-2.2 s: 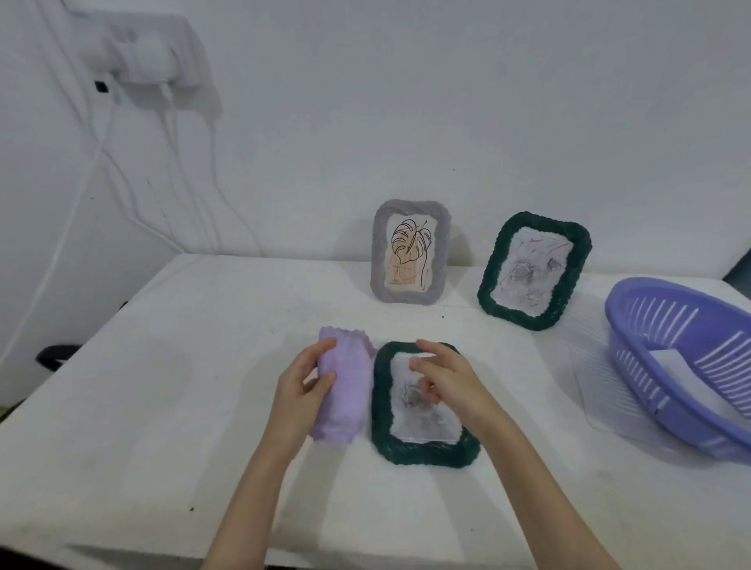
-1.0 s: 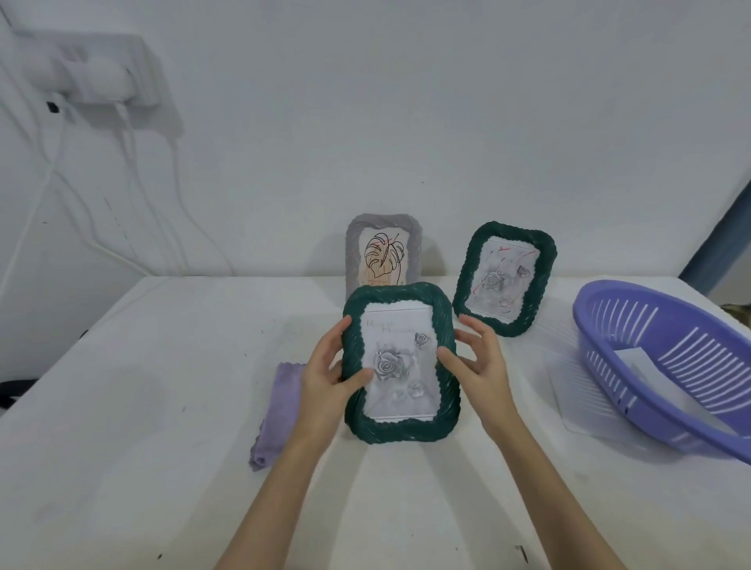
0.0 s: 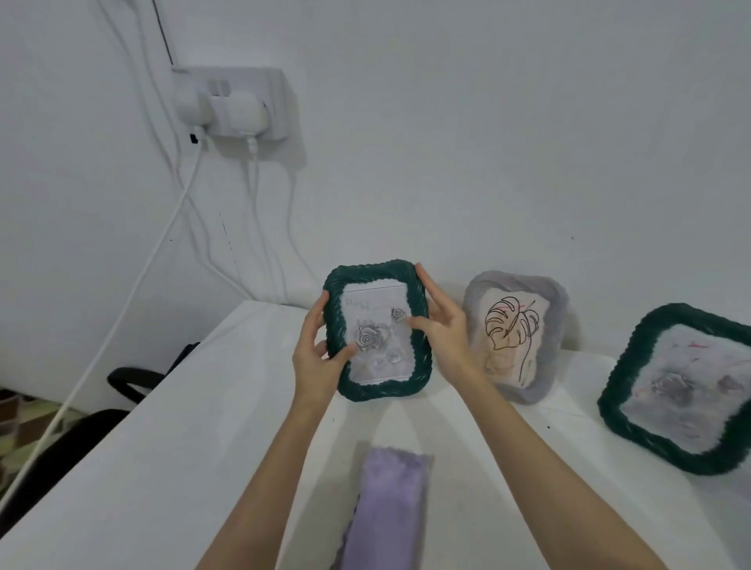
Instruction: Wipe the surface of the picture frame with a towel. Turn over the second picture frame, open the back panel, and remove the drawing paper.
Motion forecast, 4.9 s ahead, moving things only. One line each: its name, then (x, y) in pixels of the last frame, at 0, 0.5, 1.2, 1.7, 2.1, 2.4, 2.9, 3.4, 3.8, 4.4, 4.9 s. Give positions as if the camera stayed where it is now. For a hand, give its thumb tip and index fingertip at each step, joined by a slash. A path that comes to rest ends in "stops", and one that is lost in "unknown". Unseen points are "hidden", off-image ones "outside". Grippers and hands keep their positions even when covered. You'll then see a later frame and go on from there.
gray picture frame: (514, 336) (514, 336) (514, 336) (509, 336) (519, 359) (550, 402) (565, 497) (537, 543) (539, 546) (536, 540) (555, 560)
brown cardboard back panel: hidden hidden hidden hidden hidden hidden (562, 500) (536, 547) (538, 550) (535, 545) (554, 562)
leaf drawing paper: (512, 336) (512, 336) (512, 336) (508, 336) (517, 359) (551, 403) hidden hidden hidden hidden hidden
left hand: (357, 345)/(330, 292) (357, 348)/(324, 297) (367, 378)/(332, 329) (479, 366)/(456, 307) (481, 397)/(467, 325) (499, 433)/(523, 366) (559, 460)/(511, 366) (535, 505)/(472, 424) (536, 512)/(490, 455) (520, 497)/(490, 440) outside
right hand: (407, 326)/(415, 267) (391, 327)/(413, 274) (415, 397)/(438, 329) (545, 369)/(574, 317) (549, 408)/(582, 339) (600, 331)/(600, 296) (633, 439)/(607, 394) (567, 477)/(568, 448) (563, 490)/(564, 470) (566, 497)/(563, 457) outside

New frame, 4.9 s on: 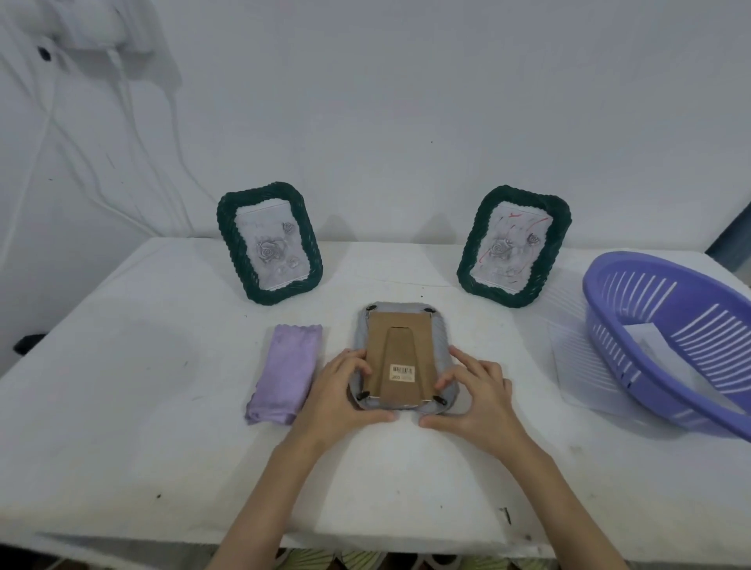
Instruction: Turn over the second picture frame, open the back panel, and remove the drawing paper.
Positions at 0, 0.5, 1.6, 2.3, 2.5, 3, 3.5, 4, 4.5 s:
brown cardboard back panel: (400, 357) (401, 359) (407, 348) (491, 361) stops
left hand: (400, 419)/(377, 377) (388, 419)/(372, 403) (412, 395)/(387, 328) (390, 376)/(366, 333) (399, 371)/(366, 336) (397, 368)/(363, 345) (393, 368)/(379, 328) (397, 372)/(364, 339) (397, 370)/(373, 320)
right hand: (418, 429)/(436, 395) (418, 426)/(431, 407) (410, 386)/(434, 326) (509, 367)/(512, 326) (496, 371)/(497, 337) (420, 359)/(435, 348) (434, 352)/(448, 330) (408, 376)/(427, 342) (407, 374)/(430, 345)

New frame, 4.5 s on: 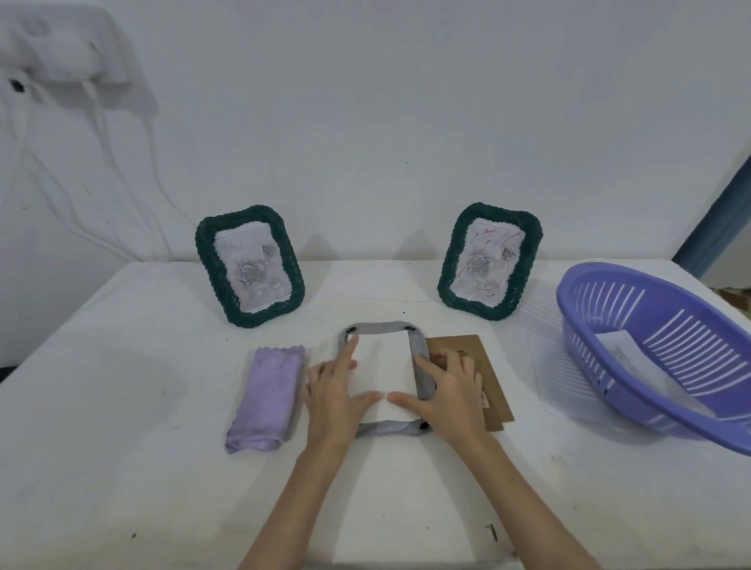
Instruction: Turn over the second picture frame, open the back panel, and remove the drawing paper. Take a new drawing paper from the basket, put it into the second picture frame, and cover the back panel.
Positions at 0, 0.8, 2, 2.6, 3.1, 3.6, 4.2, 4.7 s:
leaf drawing paper: (383, 377) (382, 370) (539, 364) (574, 375) stops
gray cat drawing paper: (648, 370) (648, 370) (648, 370) (648, 370) (648, 370) (663, 367) (597, 304) (430, 328)
left hand: (380, 388)/(355, 338) (369, 377)/(353, 366) (513, 362)/(509, 337) (556, 360)/(546, 338) (640, 369)/(585, 311) (637, 365)/(594, 307) (588, 310)/(525, 258) (408, 340)/(407, 319)
right hand: (390, 392)/(413, 361) (394, 381)/(412, 354) (611, 353)/(605, 323) (609, 364)/(640, 313) (655, 371)/(673, 339) (682, 358)/(692, 348) (601, 307)/(579, 308) (457, 352)/(447, 327)

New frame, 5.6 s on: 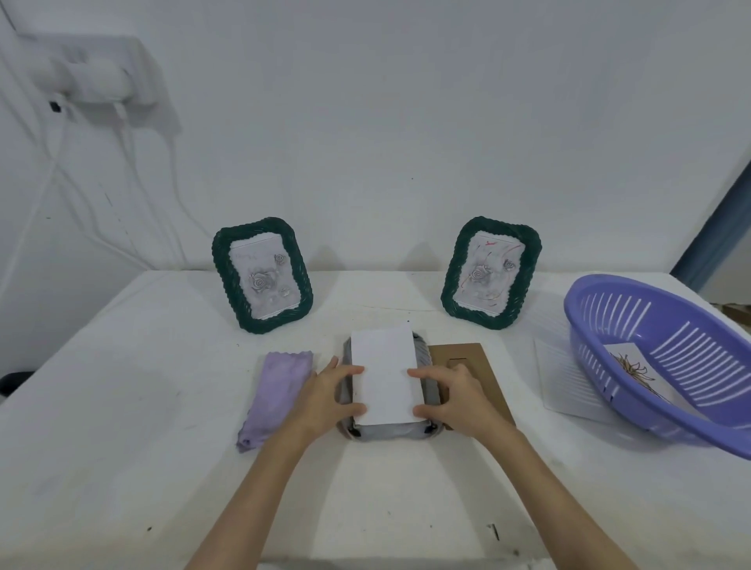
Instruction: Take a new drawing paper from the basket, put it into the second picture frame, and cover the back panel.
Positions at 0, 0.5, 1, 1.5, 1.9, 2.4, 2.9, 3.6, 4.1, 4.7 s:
brown cardboard back panel: (471, 382) (471, 382) (471, 382) (471, 382) (463, 385) (480, 363) (397, 384) (389, 381) stops
gray cat drawing paper: (386, 376) (389, 383) (391, 383) (389, 383) (391, 383) (390, 382) (361, 389) (361, 389) hidden hidden
left hand: (366, 408)/(364, 364) (375, 415)/(361, 368) (382, 406)/(362, 362) (384, 409)/(363, 361) (386, 409)/(365, 362) (382, 411)/(363, 363) (377, 412)/(362, 362) (362, 403)/(358, 361) stops
right hand: (409, 409)/(405, 368) (411, 393)/(413, 361) (412, 392)/(412, 366) (410, 392)/(411, 367) (446, 382)/(470, 377) (473, 357)/(507, 362) (388, 376)/(405, 362) (378, 374)/(396, 371) (368, 375)/(399, 369) (411, 381)/(407, 354)

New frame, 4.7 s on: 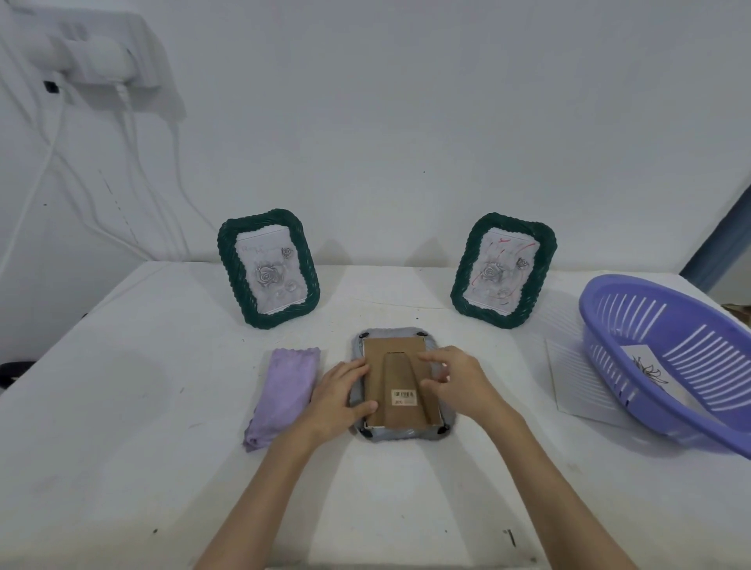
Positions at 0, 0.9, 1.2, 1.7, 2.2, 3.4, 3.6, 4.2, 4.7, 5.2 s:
left hand: (377, 399)/(368, 359) (395, 402)/(370, 362) (392, 402)/(371, 361) (385, 392)/(371, 366) (395, 391)/(371, 364) (373, 349)/(371, 337) (372, 387)/(376, 368) stops
right hand: (423, 381)/(418, 353) (430, 429)/(426, 398) (430, 429)/(430, 408) (436, 388)/(427, 369) (418, 347)/(417, 334) (418, 346)/(415, 329) (419, 345)/(417, 329) (370, 432)/(386, 407) (366, 430)/(390, 426) (371, 423)/(389, 419)

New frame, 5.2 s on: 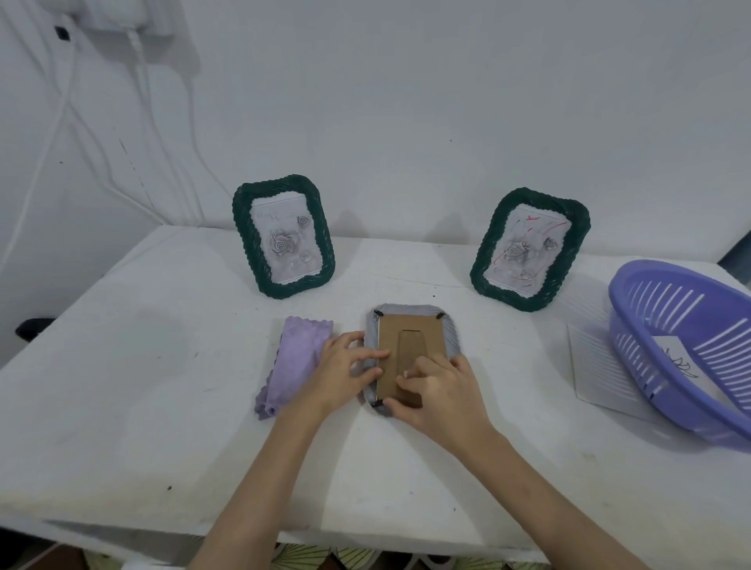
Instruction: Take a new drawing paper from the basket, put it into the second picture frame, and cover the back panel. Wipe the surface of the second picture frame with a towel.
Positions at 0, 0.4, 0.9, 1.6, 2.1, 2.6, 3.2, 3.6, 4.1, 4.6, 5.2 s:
purple towel: (295, 365) (295, 365) (295, 365) (295, 365) (295, 365) (295, 365) (295, 365) (309, 370) (394, 347) (426, 356) (411, 334)
gray picture frame: (411, 361) (411, 360) (411, 358) (497, 418) (463, 353) (427, 354) (413, 365) (412, 365) (418, 368) (410, 364) (410, 362)
brown cardboard back panel: (411, 360) (411, 359) (411, 359) (496, 418) hidden hidden hidden hidden hidden hidden hidden
gray cat drawing paper: hidden hidden hidden hidden hidden (426, 348) (413, 359) (411, 359) (427, 377) (403, 359) (402, 361)
left hand: (381, 367)/(388, 348) (381, 367)/(388, 348) (382, 366)/(363, 316) (437, 356)/(431, 338) (446, 357)/(438, 321) (408, 369)/(399, 318) (390, 351)/(376, 324) (302, 357)/(320, 341) (390, 321)/(393, 300) (408, 420)/(375, 320) (406, 414)/(369, 317)
right hand: (383, 399)/(401, 395) (383, 401)/(395, 396) (452, 364)/(454, 345) (462, 334)/(474, 339) (476, 305)/(478, 299) (467, 339)/(469, 323) (447, 370)/(450, 340) (446, 370)/(450, 340) (402, 335)/(412, 295) (417, 364)/(430, 326) (426, 349)/(424, 328)

